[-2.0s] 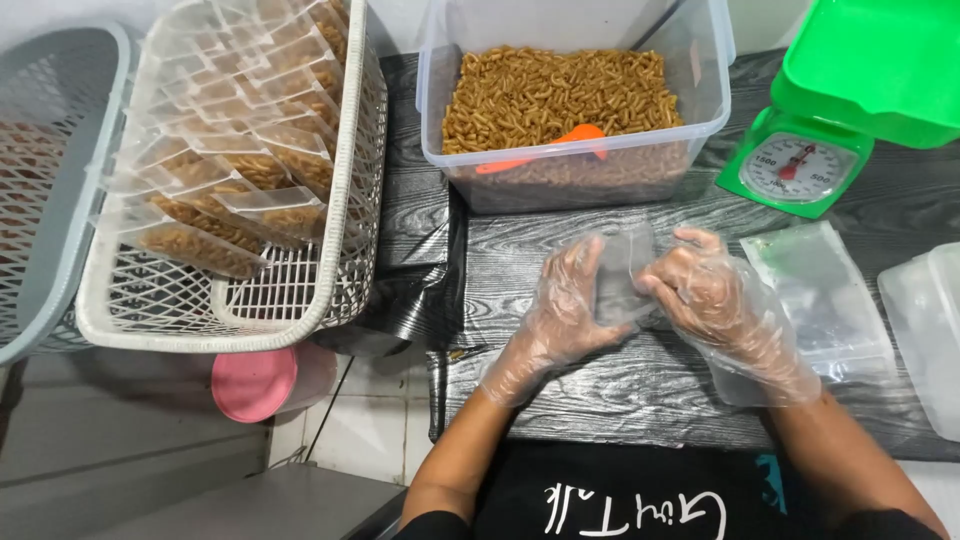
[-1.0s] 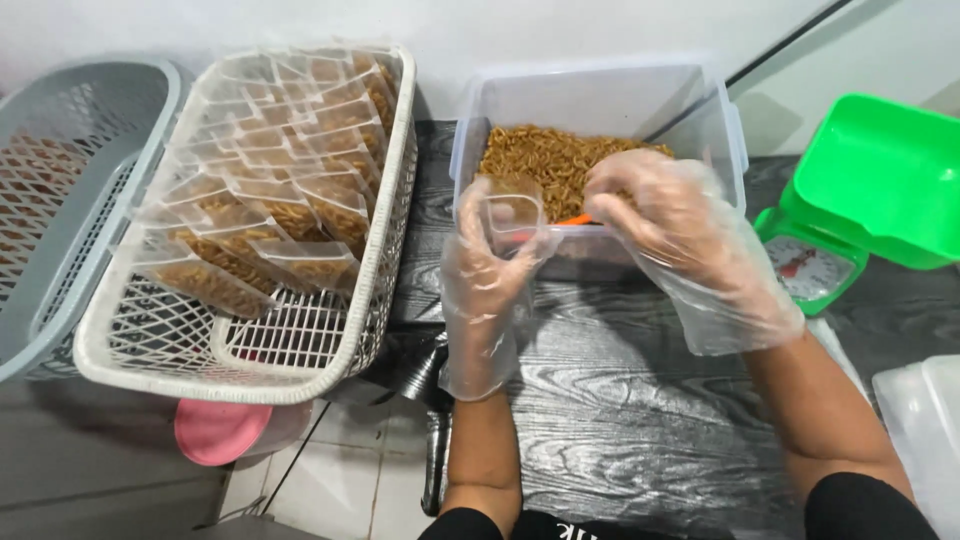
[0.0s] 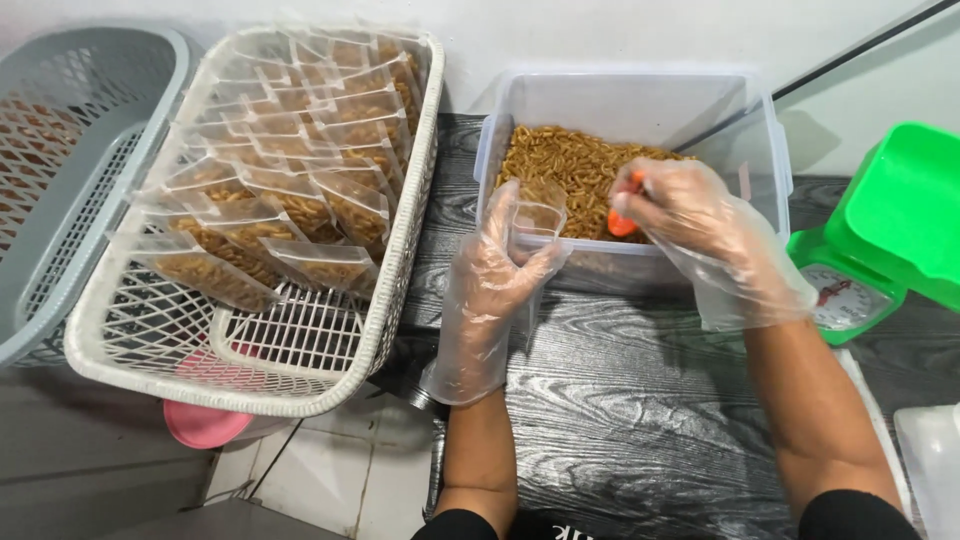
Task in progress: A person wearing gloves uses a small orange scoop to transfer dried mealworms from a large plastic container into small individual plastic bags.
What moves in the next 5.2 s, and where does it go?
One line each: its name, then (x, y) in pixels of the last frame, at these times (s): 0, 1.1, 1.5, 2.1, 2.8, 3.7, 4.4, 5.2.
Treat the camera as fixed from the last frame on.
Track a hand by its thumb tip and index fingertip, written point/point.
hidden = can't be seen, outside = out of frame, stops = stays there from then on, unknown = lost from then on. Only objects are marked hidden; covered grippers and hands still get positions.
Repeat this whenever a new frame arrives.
orange plastic scoop: (627, 207) (597, 224) (646, 198) (670, 191) (671, 190) (637, 216) (643, 224) (688, 212)
small clear plastic bag: (535, 243) (559, 247) (567, 251) (579, 245) stops
left hand: (562, 256)/(516, 183) (585, 267)/(537, 190) (584, 263)/(546, 187) (605, 253)/(554, 187) (608, 254)/(553, 186) (610, 262)/(561, 185) (611, 249)/(571, 187) (602, 257)/(554, 187)
right hand: (614, 220)/(619, 204) (599, 229)/(596, 213) (674, 213)/(667, 208) (719, 232)/(707, 226) (698, 236)/(685, 229) (680, 208)/(668, 216) (691, 291)/(664, 269) (705, 226)/(688, 229)

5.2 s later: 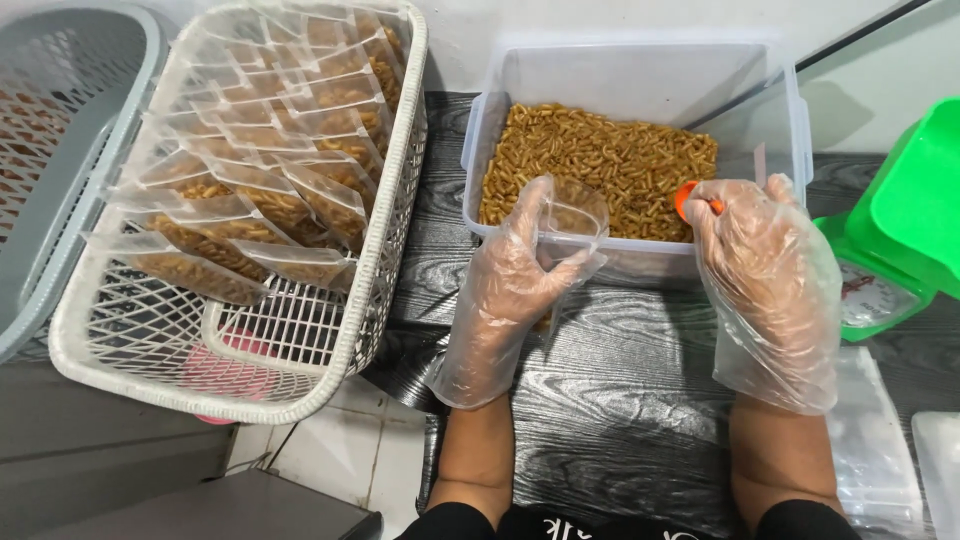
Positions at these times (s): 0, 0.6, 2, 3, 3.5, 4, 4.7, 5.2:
orange plastic scoop: (694, 201) (644, 223) (669, 185) (623, 172) (657, 127) (596, 164) (638, 142) (651, 125)
right hand: (711, 218)/(692, 220) (671, 219)/(657, 231) (727, 260)/(714, 258) (670, 195)/(676, 192) (679, 106)/(672, 94) (629, 154)/(606, 142) (661, 133)/(643, 124) (668, 100)/(670, 98)

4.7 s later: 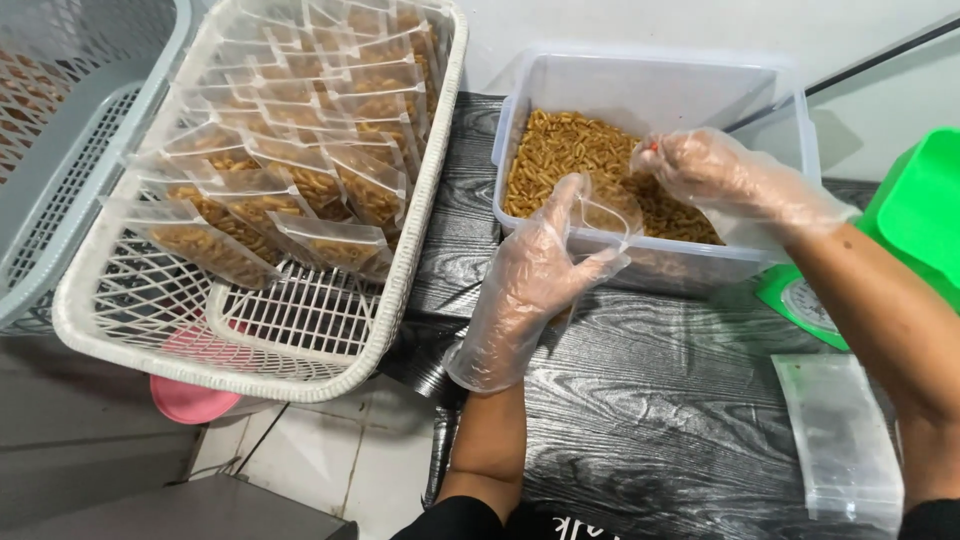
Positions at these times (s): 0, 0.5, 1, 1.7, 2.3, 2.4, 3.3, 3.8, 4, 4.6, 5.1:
orange plastic scoop: (651, 154) (675, 136) (676, 137) (677, 139) (689, 203) (691, 205) (700, 189) (722, 194) (696, 207) (728, 174) (676, 213)
right hand: (673, 147)/(656, 138) (693, 113)/(694, 112) (683, 162)/(657, 190) (693, 114)/(692, 107) (707, 183)/(690, 189) (732, 188)/(698, 184) (777, 188)/(746, 192) (827, 233)/(782, 218) (773, 286)/(737, 269) (771, 210)/(740, 208) (711, 202)/(687, 211)

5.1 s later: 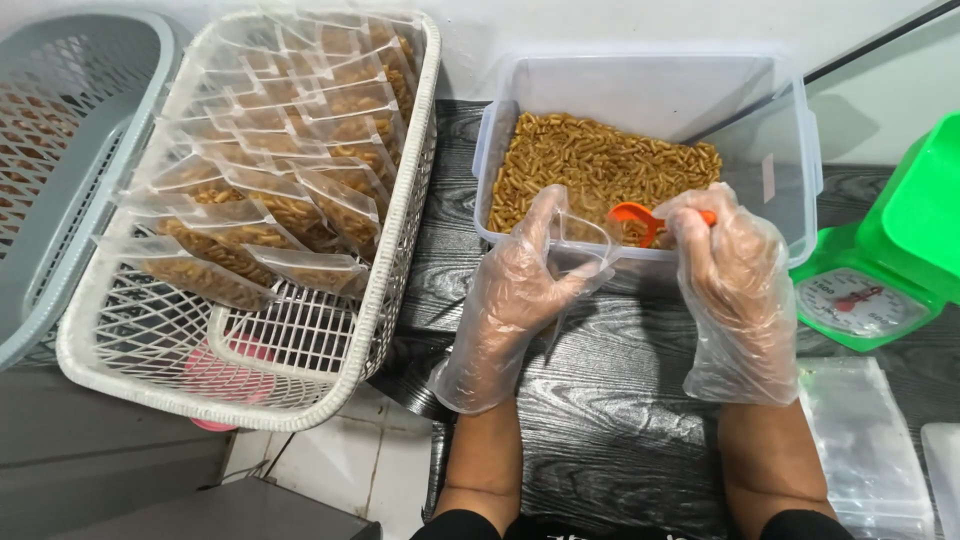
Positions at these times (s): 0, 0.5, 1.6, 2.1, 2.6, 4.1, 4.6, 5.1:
orange plastic scoop: (657, 222) (709, 199) (683, 209) (653, 226) (665, 213) (675, 220) (696, 218) (693, 226)
right hand: (693, 209)/(668, 219) (812, 207)/(793, 210) (711, 214)/(687, 214) (682, 211)/(656, 218) (729, 196)/(709, 198) (759, 243)/(729, 236) (795, 277)/(765, 257) (797, 299)/(768, 280)

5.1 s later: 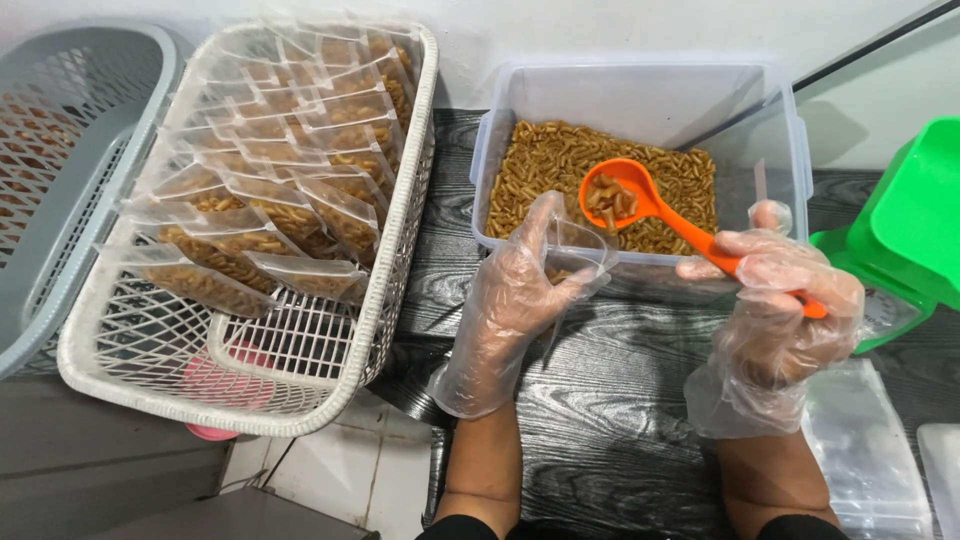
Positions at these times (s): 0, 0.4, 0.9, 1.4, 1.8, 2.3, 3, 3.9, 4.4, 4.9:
orange plastic scoop: (684, 228) (658, 239) (684, 211) (655, 221) (634, 224) (628, 220) (650, 213) (668, 209) stops
right hand: (785, 297)/(757, 279) (746, 332)/(718, 301) (759, 278)/(729, 283) (673, 219)/(651, 227) (658, 205)/(639, 216) (675, 203)/(658, 213) (710, 192)/(694, 202) (733, 201)/(712, 199) stops

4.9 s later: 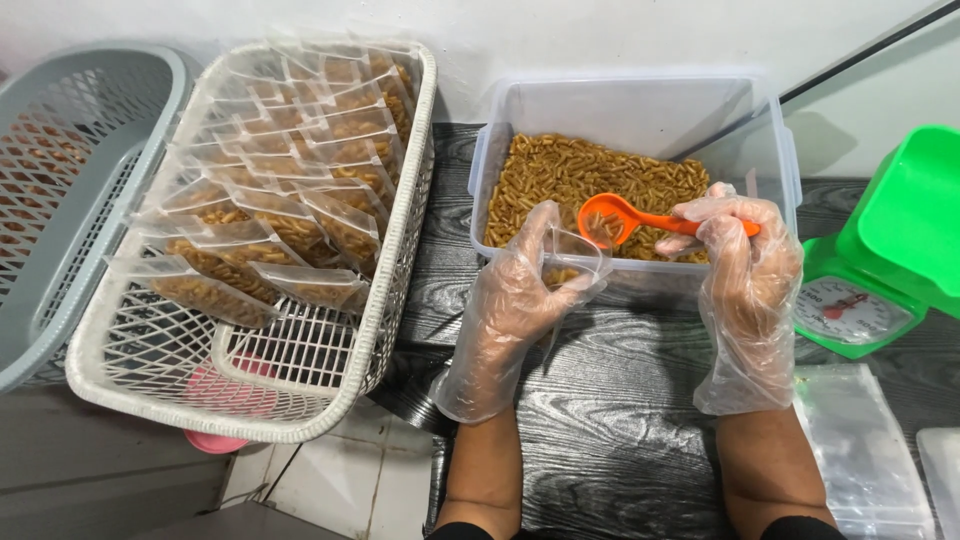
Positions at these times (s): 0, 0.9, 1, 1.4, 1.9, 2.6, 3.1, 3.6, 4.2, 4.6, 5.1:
orange plastic scoop: (658, 222) (658, 223) (658, 223) (655, 227) (654, 228) (659, 226) (696, 221) (713, 241) (668, 241) (667, 235) (634, 235)
right hand: (719, 215)/(699, 211) (716, 217)/(695, 211) (715, 217)/(695, 212) (710, 221)/(688, 212) (709, 221)/(687, 214) (717, 219)/(697, 212) (793, 236)/(758, 231) (825, 295)/(797, 269) (764, 320)/(724, 310) (684, 216)/(664, 232) (670, 212)/(655, 225)

